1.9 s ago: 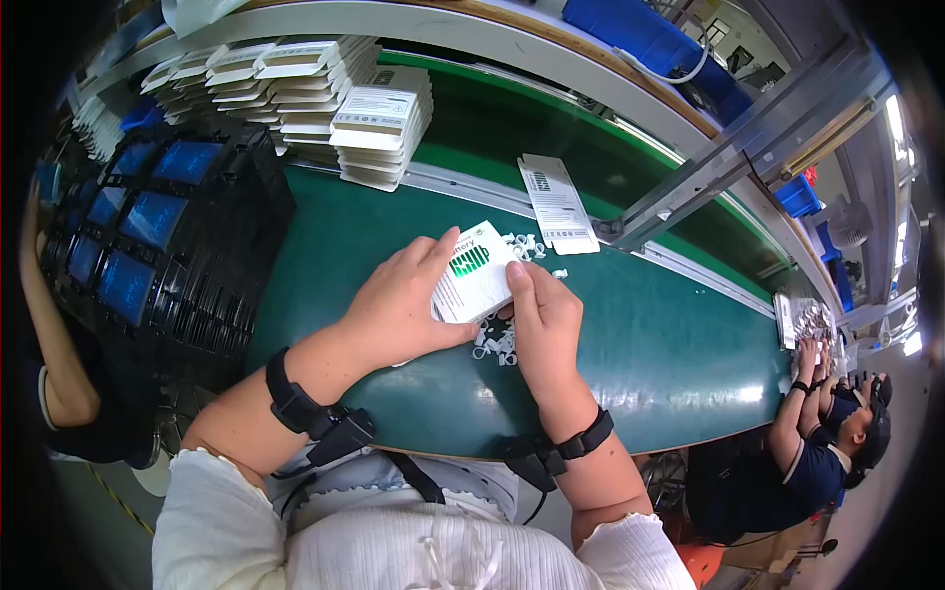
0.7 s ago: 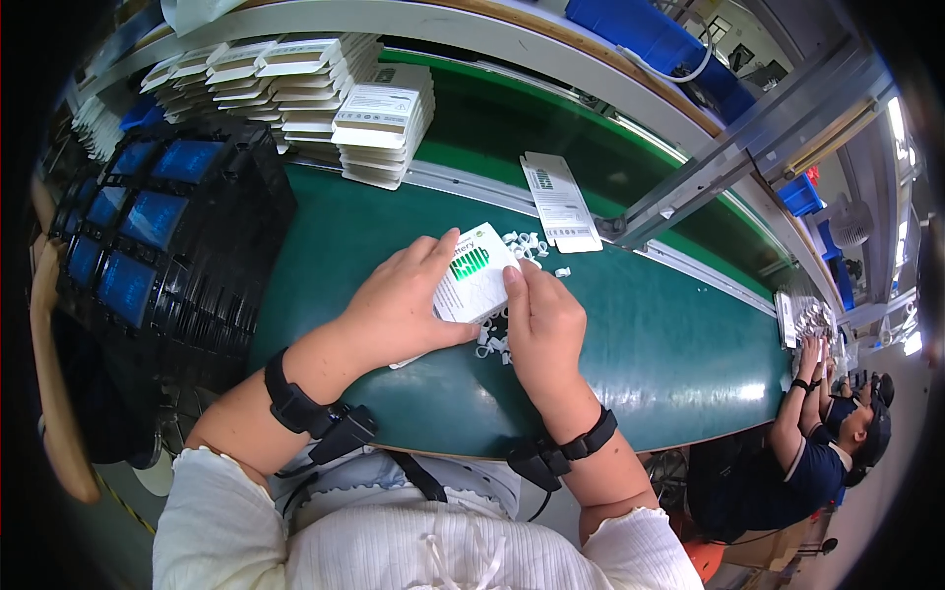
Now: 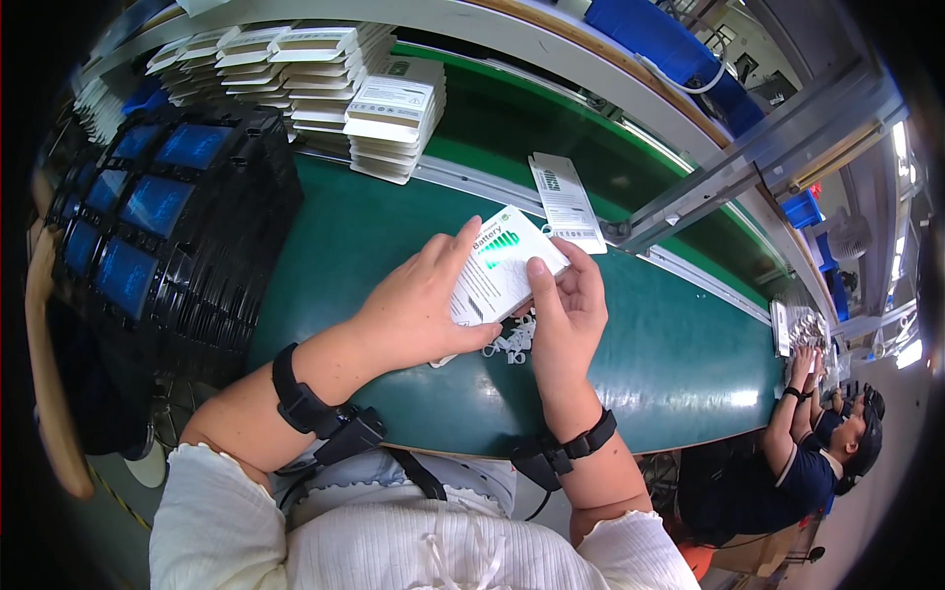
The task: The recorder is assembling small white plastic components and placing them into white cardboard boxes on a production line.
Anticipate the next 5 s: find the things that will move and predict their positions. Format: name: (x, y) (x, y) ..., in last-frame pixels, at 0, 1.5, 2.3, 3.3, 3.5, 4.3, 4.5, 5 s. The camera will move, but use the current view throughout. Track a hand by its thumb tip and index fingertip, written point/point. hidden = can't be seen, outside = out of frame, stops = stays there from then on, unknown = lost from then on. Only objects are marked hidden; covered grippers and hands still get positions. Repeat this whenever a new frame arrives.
white battery box with hang hook: (483, 283) (482, 274) (483, 280) (478, 279) (474, 282) (480, 329) (479, 324) (502, 270)
right hand: (538, 263)/(553, 241) (559, 266)/(549, 245) (565, 263)/(547, 262) (553, 269)/(543, 262) (534, 276)/(541, 262) (531, 270)/(521, 258) (523, 271)/(519, 253) (547, 263)/(560, 247)

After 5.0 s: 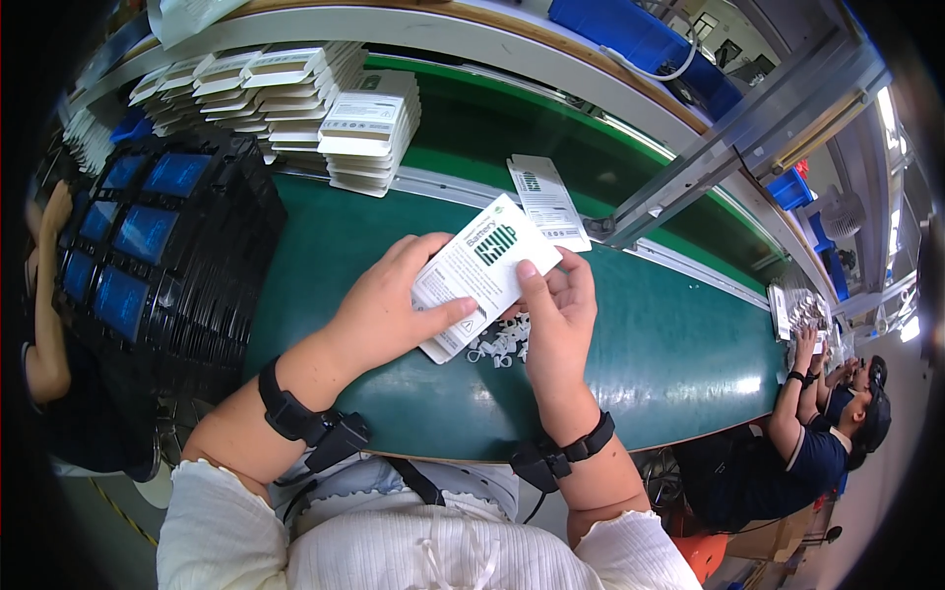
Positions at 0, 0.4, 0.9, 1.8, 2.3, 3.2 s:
white battery box with hang hook: (481, 276) (482, 275) (464, 285) (454, 292) (462, 288) (452, 288)
left hand: (466, 306)/(446, 238) (472, 324)/(450, 236) (466, 313)/(443, 240) (456, 299)/(446, 239) (457, 286)/(449, 251) unknown
right hand: (525, 266)/(539, 249) (528, 264)/(541, 248) (509, 268)/(520, 253) (498, 272)/(505, 260) (504, 273)/(513, 255) (493, 281)/(503, 255)

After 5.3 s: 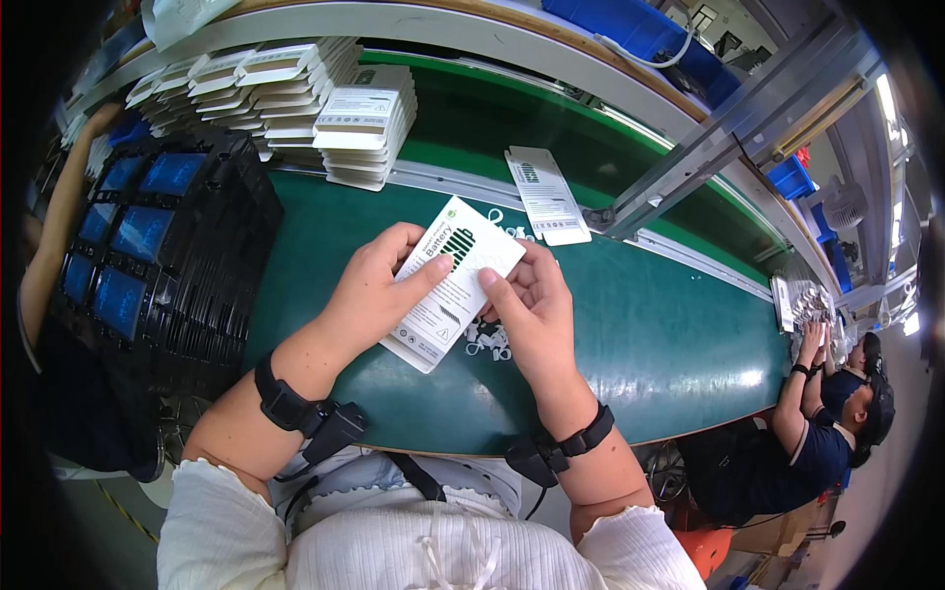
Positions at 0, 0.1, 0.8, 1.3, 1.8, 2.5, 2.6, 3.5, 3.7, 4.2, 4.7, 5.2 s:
white battery box with hang hook: (446, 283) (446, 283) (446, 285) (446, 284) (447, 283) (448, 282) (449, 282) (446, 285) (447, 287) (450, 286) (441, 300) (443, 307)

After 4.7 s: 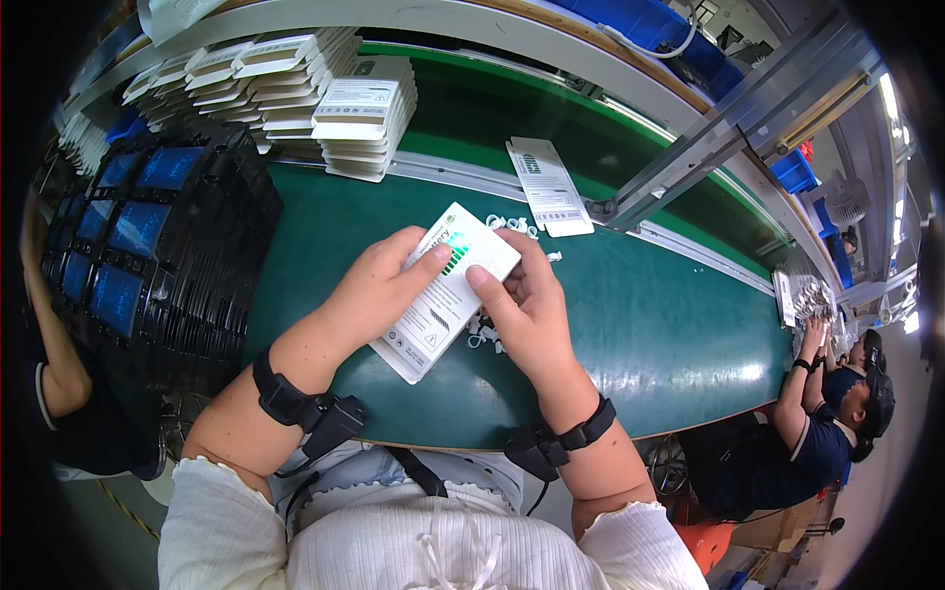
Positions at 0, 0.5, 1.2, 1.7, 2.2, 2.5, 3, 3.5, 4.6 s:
white battery box with hang hook: (442, 292) (444, 299) (443, 303) (440, 307) stops
left hand: (446, 250)/(441, 260) (455, 261)/(445, 268) (454, 267)/(441, 275) stops
right hand: (478, 270)/(491, 238) (502, 255)/(498, 240) (487, 263)/(494, 249) stops

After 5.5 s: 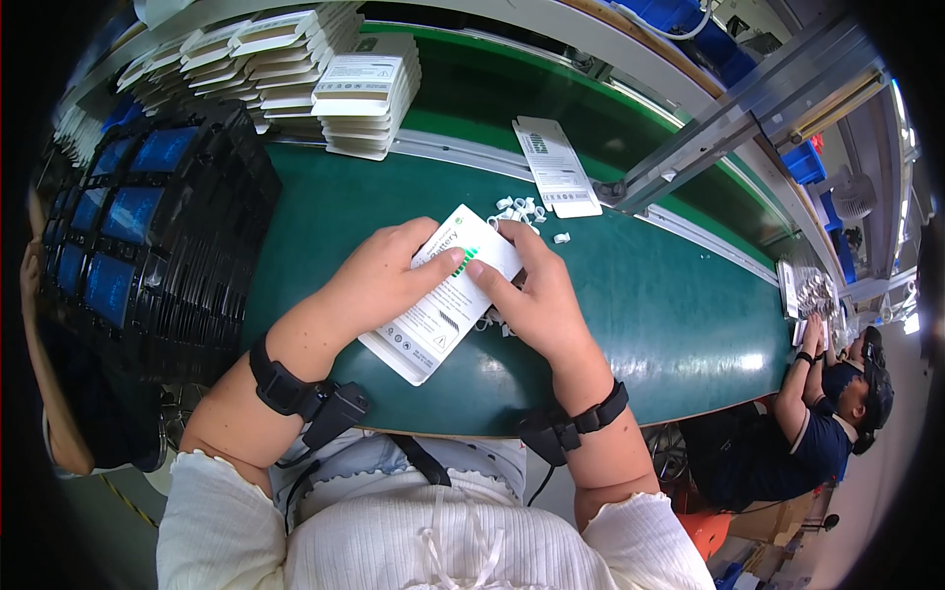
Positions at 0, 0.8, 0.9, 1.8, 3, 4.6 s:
white battery box with hang hook: (440, 295) (437, 294) (437, 295) (480, 265) (474, 206) (516, 165)
left hand: (456, 255)/(445, 256) (455, 253)/(441, 254) (455, 254)/(441, 252) (455, 227)/(455, 245) (443, 207)/(449, 199) (461, 243)/(461, 243)
right hand: (475, 267)/(493, 233) (473, 266)/(493, 235) (472, 266)/(493, 236) (540, 229)/(540, 215) (473, 262)/(468, 249) (510, 233)/(515, 213)

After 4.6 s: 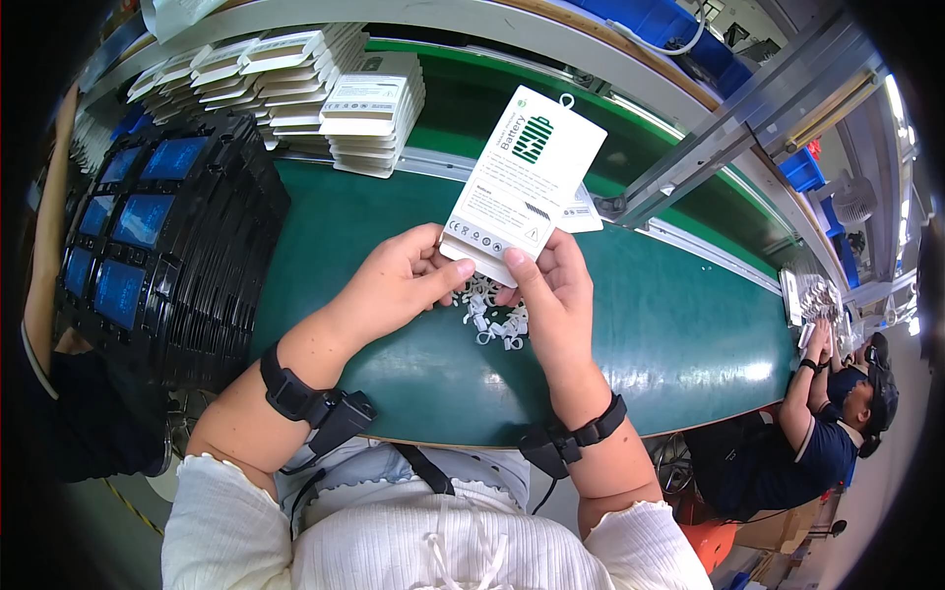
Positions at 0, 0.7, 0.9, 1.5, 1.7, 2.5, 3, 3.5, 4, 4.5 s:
white battery box with hang hook: (520, 183) (489, 194) (438, 198) (459, 179) (511, 223) (435, 216) (405, 187) (438, 184) (374, 105) (344, 97)
left hand: (467, 259)/(467, 259) (438, 220)/(446, 232) (396, 191)/(412, 197) (396, 194)/(411, 189) (452, 284)/(467, 251) (412, 235)/(418, 209) (368, 187)/(389, 187) (406, 190)/(421, 196) (331, 117)/(354, 127) (294, 126)/(313, 125)
right hand: (513, 250)/(519, 230) (480, 273)/(489, 249) (465, 289)/(472, 267) (525, 246)/(528, 238) (529, 242)/(522, 225) (508, 236)/(513, 236) (563, 228)/(566, 230) (561, 225)/(556, 227) (549, 221)/(548, 222) (547, 221)/(545, 226)

